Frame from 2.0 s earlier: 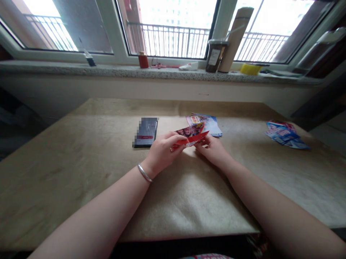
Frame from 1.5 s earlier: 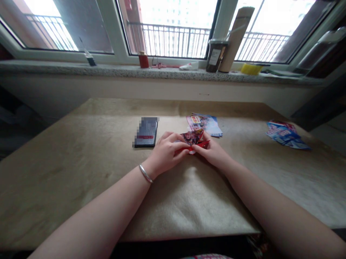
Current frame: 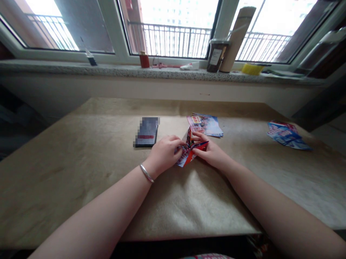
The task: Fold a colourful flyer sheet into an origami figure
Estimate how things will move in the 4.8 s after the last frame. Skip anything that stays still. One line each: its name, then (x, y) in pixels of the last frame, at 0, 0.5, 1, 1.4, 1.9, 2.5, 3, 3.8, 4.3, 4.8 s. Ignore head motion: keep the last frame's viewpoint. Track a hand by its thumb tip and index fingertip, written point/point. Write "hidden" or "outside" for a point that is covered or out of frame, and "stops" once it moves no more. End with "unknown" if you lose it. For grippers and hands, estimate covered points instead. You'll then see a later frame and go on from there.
folded red patterned flyer: (190, 148) (193, 148) (194, 147) (195, 149) (193, 147) (194, 144) (194, 142) (188, 137) stops
left hand: (182, 149)/(186, 147) (180, 155)/(191, 149) (184, 158)/(191, 149) (183, 164)/(195, 149) (184, 155)/(190, 146) (188, 150)/(184, 139) (188, 146)/(183, 134) (183, 144)/(179, 126) (184, 140)/(180, 128) (183, 139)/(181, 131)
right hand: (191, 150)/(190, 134) (195, 149)/(192, 133) (198, 147)/(195, 133) (200, 145)/(196, 133) (196, 146)/(193, 135) (197, 143)/(197, 133) (196, 142)/(196, 138) stops

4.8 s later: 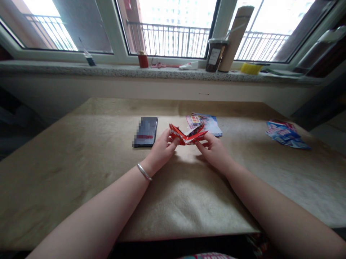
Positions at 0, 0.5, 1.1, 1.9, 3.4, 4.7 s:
left hand: (182, 138)/(180, 130) (182, 139)/(181, 134) (185, 147)/(187, 146) (188, 148)/(189, 147) (189, 148)/(187, 141) (189, 154)/(190, 144)
right hand: (195, 142)/(193, 138) (197, 139)/(200, 129) (192, 144)/(191, 144) (189, 149)/(189, 146) (189, 147)/(190, 143) (191, 155)/(186, 144)

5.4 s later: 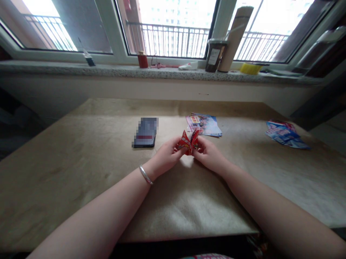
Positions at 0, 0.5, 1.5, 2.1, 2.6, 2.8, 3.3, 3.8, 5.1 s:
folded red patterned flyer: (189, 143) (188, 146) (187, 150) (188, 153) (188, 151) (189, 151) (189, 152) (188, 152) (185, 150)
left hand: (189, 149)/(190, 146) (190, 144)/(186, 145) (190, 146)/(186, 146) (189, 152)/(189, 151) (187, 149)/(187, 149) (187, 150)/(188, 152) (187, 152)/(189, 154) (191, 150)/(191, 150) (188, 145)/(185, 142)
right hand: (189, 151)/(186, 145) (188, 148)/(190, 148) (189, 149)/(191, 148) (187, 153)/(190, 153) (192, 151)/(191, 150) (191, 153)/(190, 151) (191, 154)/(190, 153) (191, 150)/(191, 148) (188, 149)/(191, 144)

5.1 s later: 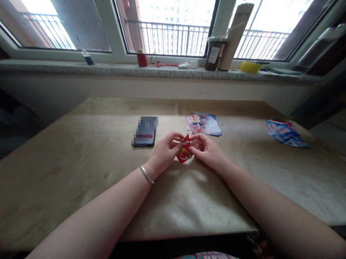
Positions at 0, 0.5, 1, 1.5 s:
left hand: (187, 144)/(185, 140) (184, 151)/(189, 142) (184, 151)/(188, 146) (186, 154)/(187, 149)
right hand: (188, 148)/(190, 143) (191, 147)/(188, 145) (186, 154)/(187, 147) (186, 157)/(188, 148)

